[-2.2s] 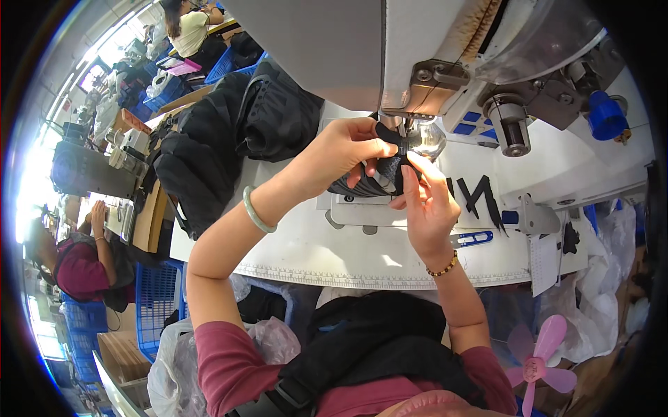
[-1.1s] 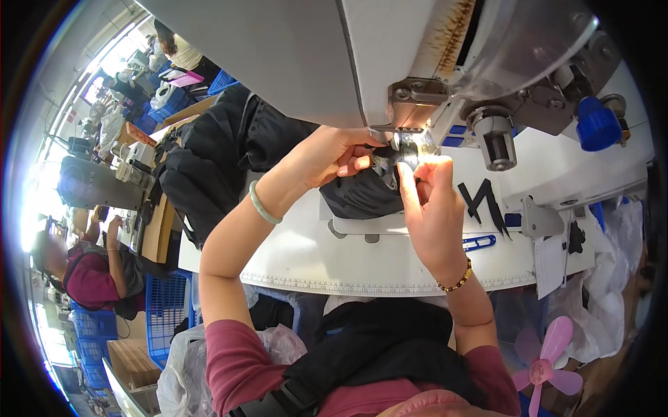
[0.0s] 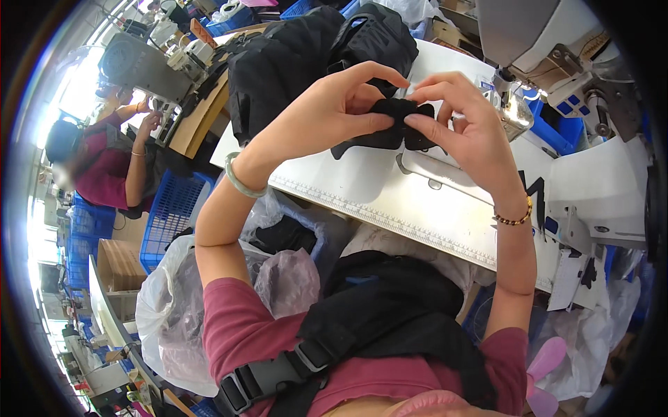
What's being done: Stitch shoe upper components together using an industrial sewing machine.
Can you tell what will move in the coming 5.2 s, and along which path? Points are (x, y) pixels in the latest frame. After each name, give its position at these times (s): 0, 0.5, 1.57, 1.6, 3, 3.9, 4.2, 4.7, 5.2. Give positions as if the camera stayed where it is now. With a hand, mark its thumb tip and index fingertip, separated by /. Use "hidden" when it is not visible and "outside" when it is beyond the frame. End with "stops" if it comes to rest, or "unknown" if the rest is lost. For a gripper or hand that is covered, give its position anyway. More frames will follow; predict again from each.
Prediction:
black shoe upper: (384, 125) (400, 143) (231, 129) (241, 125) (258, 104) stops
black shoe upper: hidden hidden hidden hidden (363, 23) (447, 141) (486, 127) (485, 124) (481, 123)
left hand: (383, 123)/(401, 89) (404, 129)/(410, 103) (205, 123)/(207, 123) (213, 120)/(214, 121) (365, 32)/(362, 35) (459, 108)/(448, 116) (486, 84)/(483, 98) (489, 89)/(487, 100) (489, 84)/(492, 94)
right hand: (416, 128)/(418, 106) (435, 184)/(424, 173) (239, 188)/(233, 177) (243, 187)/(237, 176) (392, 161)/(395, 134) (471, 154)/(467, 161) (501, 132)/(494, 136) (490, 137)/(488, 139) (487, 137)/(488, 137)

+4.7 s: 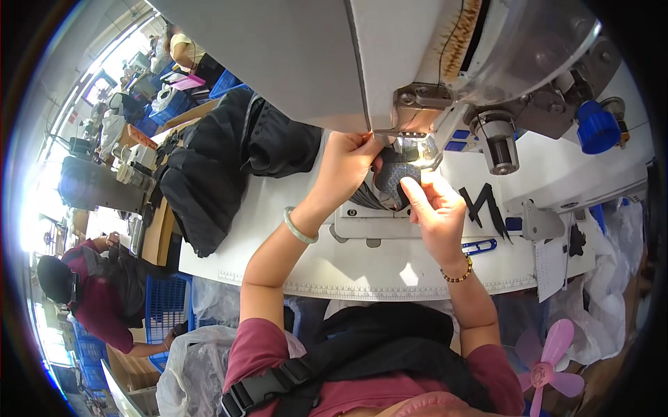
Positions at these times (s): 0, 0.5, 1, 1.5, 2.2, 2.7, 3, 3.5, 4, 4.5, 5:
black shoe upper: (386, 182) (382, 182) (368, 188) (368, 188) (368, 188) (368, 188) (368, 188) (368, 188) (368, 188) (368, 188) (368, 203)
black webbing strip: (452, 205) (452, 205) (452, 205) (451, 200) (410, 234) (415, 255) (413, 248) (408, 246) (409, 237) (392, 215) (395, 163)
left hand: (388, 132)/(391, 144) (388, 127)/(395, 134) (331, 157)/(333, 157) (404, 262)/(407, 257) (404, 236)/(404, 234) (398, 240)/(412, 234) (408, 249)/(414, 236) (403, 243)/(406, 234) (391, 234)/(392, 230) (376, 215)/(378, 214) (381, 157)/(381, 166)
right hand: (404, 185)/(403, 187) (402, 185)/(404, 183) (464, 216)/(470, 208) (459, 214)/(462, 214) (418, 253)/(422, 245) (422, 249)/(417, 245) (420, 247)/(423, 240) (413, 242)/(422, 237) (412, 248)/(416, 225) (408, 235)/(416, 216) (406, 178)/(426, 194)

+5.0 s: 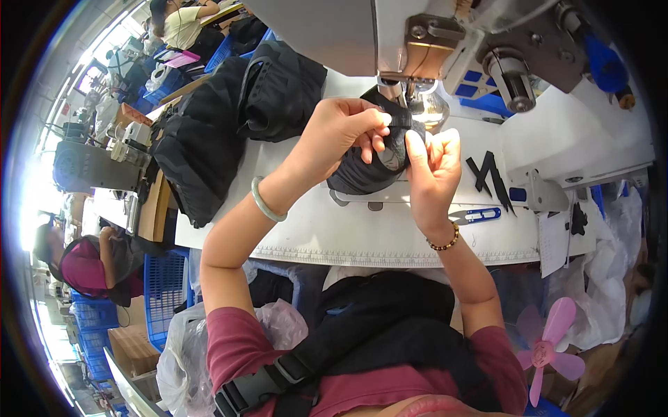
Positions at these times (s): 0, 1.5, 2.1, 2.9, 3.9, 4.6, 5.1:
black shoe upper: (371, 162) (372, 154) (372, 152) (365, 159) (268, 171) (285, 170) (288, 203)
black webbing strip: (399, 121) (400, 119) (398, 120) (399, 94) hidden hidden hidden
left hand: (384, 114)/(384, 125) (392, 115)/(383, 118) (388, 111)/(387, 116) (398, 92)/(395, 104) (277, 146)/(274, 117) (291, 155)/(278, 137) (304, 193)/(292, 172)
right hand: (410, 137)/(430, 154) (405, 154)/(410, 128) (401, 150)/(407, 123) (411, 136)/(430, 138) (305, 160)/(297, 147) (335, 188)/(312, 180) (327, 210)/(316, 195)

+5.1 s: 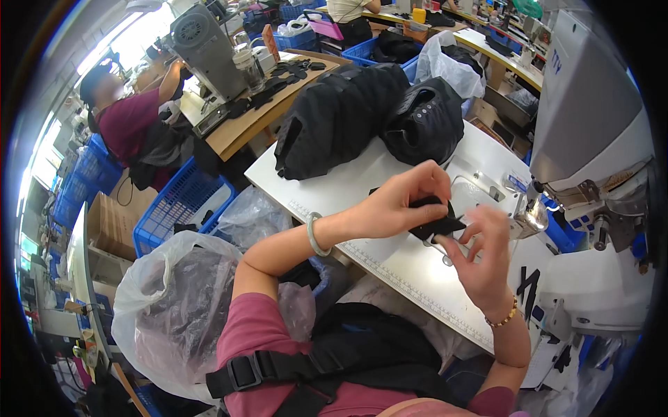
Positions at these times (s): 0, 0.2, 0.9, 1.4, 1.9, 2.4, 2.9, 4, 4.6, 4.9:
black shoe upper: (430, 217) (435, 223) (327, 160) (292, 156) (290, 151) (297, 150) (304, 143) (310, 141) stops
left hand: (444, 217)/(446, 197) (429, 216)/(433, 192) (294, 163)/(301, 143) (276, 143)/(278, 143) (274, 126)/(279, 126) (285, 121)/(289, 126) (276, 110)/(286, 115) (458, 254)/(451, 249) (427, 254)/(418, 248) (423, 263)/(414, 257)
right hand: (447, 240)/(454, 225) (449, 233)/(459, 218) (328, 248)/(322, 231) (265, 209)/(266, 202) (266, 199)/(269, 186) (272, 205)/(267, 186) (286, 206)/(288, 185) outside (418, 361)/(405, 343) (429, 370)/(422, 359)

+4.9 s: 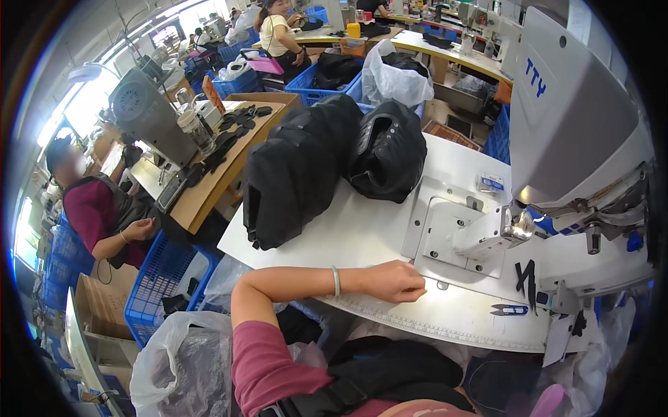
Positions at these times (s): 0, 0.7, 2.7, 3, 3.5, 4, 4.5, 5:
black shoe upper: hidden hidden hidden hidden hidden hidden (392, 113) (393, 92)
stack of black shoe uppers: (387, 150) (387, 150) (387, 150) (396, 149) (397, 149) (394, 142) (405, 163) (405, 163)
left hand: (419, 294)/(410, 291) (424, 291)/(413, 292) (404, 178)/(395, 174) (403, 150)/(374, 138) (402, 149)/(379, 135) (399, 146)/(381, 132) (399, 120)/(391, 103) (401, 104)/(388, 95)
right hand: (453, 383)/(444, 374) (455, 370)/(448, 363) (459, 340)/(447, 337) (440, 281)/(431, 280) (406, 397)/(389, 389) (427, 280)/(426, 258) (425, 272)/(420, 256) (424, 273)/(418, 268)

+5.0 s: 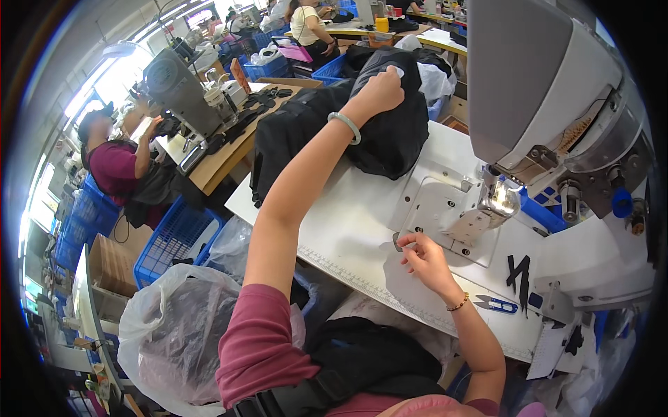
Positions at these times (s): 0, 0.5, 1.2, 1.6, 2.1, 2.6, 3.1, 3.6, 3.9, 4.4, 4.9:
black shoe upper: (395, 78) (395, 66) (426, 185) (464, 209) (462, 211) (460, 214) (453, 208) (447, 204) stops
black webbing strip: hidden hidden (514, 271) (514, 271) (514, 271) (514, 271) (514, 271) (517, 267) (486, 277) (475, 271) (472, 270)
left hand: (399, 87)/(388, 80) (391, 72)/(387, 61) (449, 219)/(434, 235) (473, 171)/(465, 188) (487, 171)/(482, 184) (484, 177)/(481, 185) (466, 172)/(465, 177) (445, 241)/(452, 238) (468, 267)/(489, 259) (465, 268)/(475, 258) (463, 268)/(470, 261)
right hand: (408, 250)/(402, 244) (410, 242)/(408, 231) (437, 237)/(436, 239) (480, 223)/(472, 229) (482, 220)/(477, 225) (478, 224)/(474, 225) (465, 259)/(467, 252) (514, 285)/(517, 284) (487, 285)/(481, 280) (473, 274)/(475, 270) (473, 271)/(478, 265)

